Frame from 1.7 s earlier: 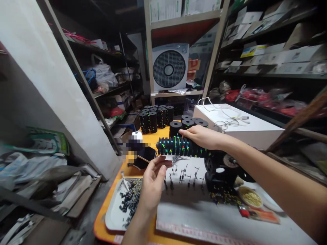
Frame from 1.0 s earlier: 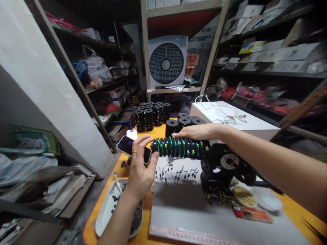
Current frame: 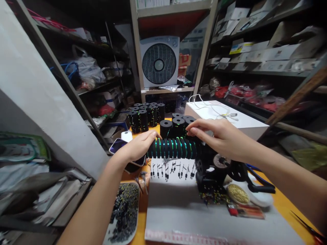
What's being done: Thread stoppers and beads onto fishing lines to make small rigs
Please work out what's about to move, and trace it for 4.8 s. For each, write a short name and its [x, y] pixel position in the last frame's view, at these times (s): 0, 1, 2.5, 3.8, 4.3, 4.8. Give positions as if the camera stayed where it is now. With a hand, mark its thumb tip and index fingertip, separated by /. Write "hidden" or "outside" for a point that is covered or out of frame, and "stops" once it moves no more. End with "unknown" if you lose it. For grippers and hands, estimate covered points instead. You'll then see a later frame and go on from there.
black foam spool stack wound with beaded fishing rigs: [173, 148] [171, 150] [171, 149] [165, 150] [166, 151] [164, 150]
left hand: [157, 132]/[162, 142] [159, 127]/[165, 131] [163, 133]/[169, 139] [163, 128]/[174, 132] [162, 129]/[172, 134] [163, 129]/[172, 138]
right hand: [192, 130]/[188, 133] [170, 135]/[177, 145] [183, 157]/[181, 157] [168, 146]/[166, 149] [175, 155]/[171, 156] [168, 149]/[163, 151]

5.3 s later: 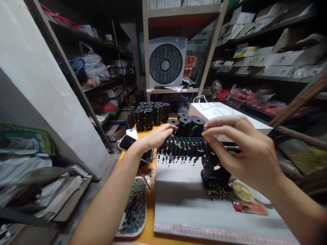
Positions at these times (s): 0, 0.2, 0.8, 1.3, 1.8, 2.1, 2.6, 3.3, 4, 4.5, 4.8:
black foam spool stack wound with beaded fishing rigs: [181, 146] [182, 146] [181, 146] [181, 146] [180, 145] [181, 145] [196, 144] [198, 146] [194, 146] stops
left hand: [173, 129]/[180, 131] [172, 132]/[180, 132] [176, 130]/[180, 131] [176, 129]/[179, 130] [177, 132]/[179, 133] [167, 120]/[169, 115] [194, 164]/[203, 134] [196, 154]/[204, 139] [197, 157]/[205, 139] [196, 158]/[204, 139] [195, 154]/[203, 138]
right hand: [207, 138]/[202, 140] [216, 132]/[208, 129] [205, 135]/[200, 139] [205, 142]/[202, 143] [218, 153]/[203, 135] [211, 157]/[200, 136] [211, 156]/[199, 133] [226, 157]/[217, 137] [217, 201]/[210, 200] [224, 206]/[216, 203] [230, 208]/[226, 209]

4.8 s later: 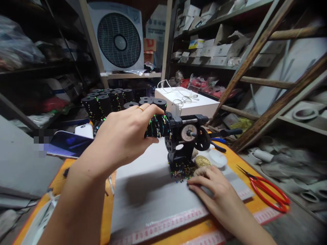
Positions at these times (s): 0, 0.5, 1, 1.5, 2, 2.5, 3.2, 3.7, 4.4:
small green-headed pin: hidden hidden hidden [167, 116] [165, 119] [164, 117] [165, 124] [163, 122] [163, 120]
right hand: [193, 184]/[190, 186] [182, 179]/[178, 183] [186, 150]/[183, 150] [171, 119]/[170, 120] [172, 119]/[169, 122] [172, 117]/[168, 121] [173, 122]/[167, 127] [173, 125]/[164, 128] [173, 129]/[163, 129]

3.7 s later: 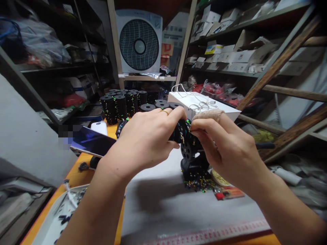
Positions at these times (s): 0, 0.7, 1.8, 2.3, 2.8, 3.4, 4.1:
black foam spool stack wound with beaded fishing rigs: [175, 132] [175, 133] [176, 133] [173, 132] [173, 130] [156, 130] [155, 130]
left hand: [175, 140]/[181, 121] [175, 140]/[181, 121] [174, 140]/[179, 121] [172, 141]/[183, 118] [175, 141]/[189, 114] [126, 149]/[138, 105] [133, 145]/[150, 117]
right hand: [199, 131]/[190, 133] [198, 135]/[187, 135] [188, 129]/[194, 132] [232, 166]/[227, 160] [202, 191]/[200, 194] [199, 193]/[197, 193] [195, 190]/[192, 191]

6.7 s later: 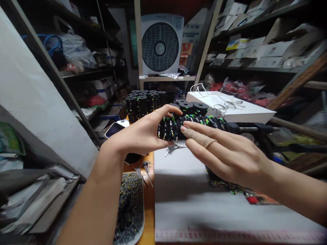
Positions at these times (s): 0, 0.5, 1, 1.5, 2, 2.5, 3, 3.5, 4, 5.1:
black foam spool stack wound with beaded fishing rigs: [186, 127] [192, 127] [194, 127] [193, 127] [189, 129] [186, 127] [184, 128] [191, 126] [197, 128] [197, 128]
left hand: [174, 142]/[185, 116] [179, 145]/[186, 116] [178, 145]/[186, 116] [181, 141]/[187, 118] [179, 140]/[188, 119] [178, 139]/[186, 117] [178, 139]/[186, 117] [178, 138]/[187, 119] [182, 141]/[191, 116] [181, 140]/[192, 118]
right hand: [196, 148]/[182, 146] [218, 184]/[210, 186] [218, 185]/[210, 188] [220, 145]/[217, 147] [198, 124]/[194, 124] [202, 130]/[191, 132] [198, 137]/[190, 141] [206, 155]/[186, 145] [238, 185]/[218, 178] [222, 191]/[214, 194]

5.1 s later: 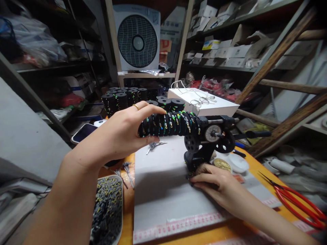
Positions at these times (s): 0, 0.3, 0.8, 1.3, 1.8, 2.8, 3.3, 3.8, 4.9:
small blue-headed pin: hidden hidden [165, 118] [164, 125] [164, 125] hidden hidden hidden hidden
left hand: [155, 137]/[164, 115] [155, 137]/[165, 115] [155, 138]/[164, 116] [155, 137]/[164, 114] [158, 137]/[164, 113] [158, 137]/[166, 107] [160, 134]/[167, 113] stops
right hand: [197, 181]/[190, 184] [195, 185]/[190, 191] [173, 120]/[169, 120] [171, 123]/[167, 125] [172, 124]/[167, 126] [191, 148]/[181, 139] [194, 175]/[190, 181] [194, 174]/[189, 177] [177, 124]/[174, 125]

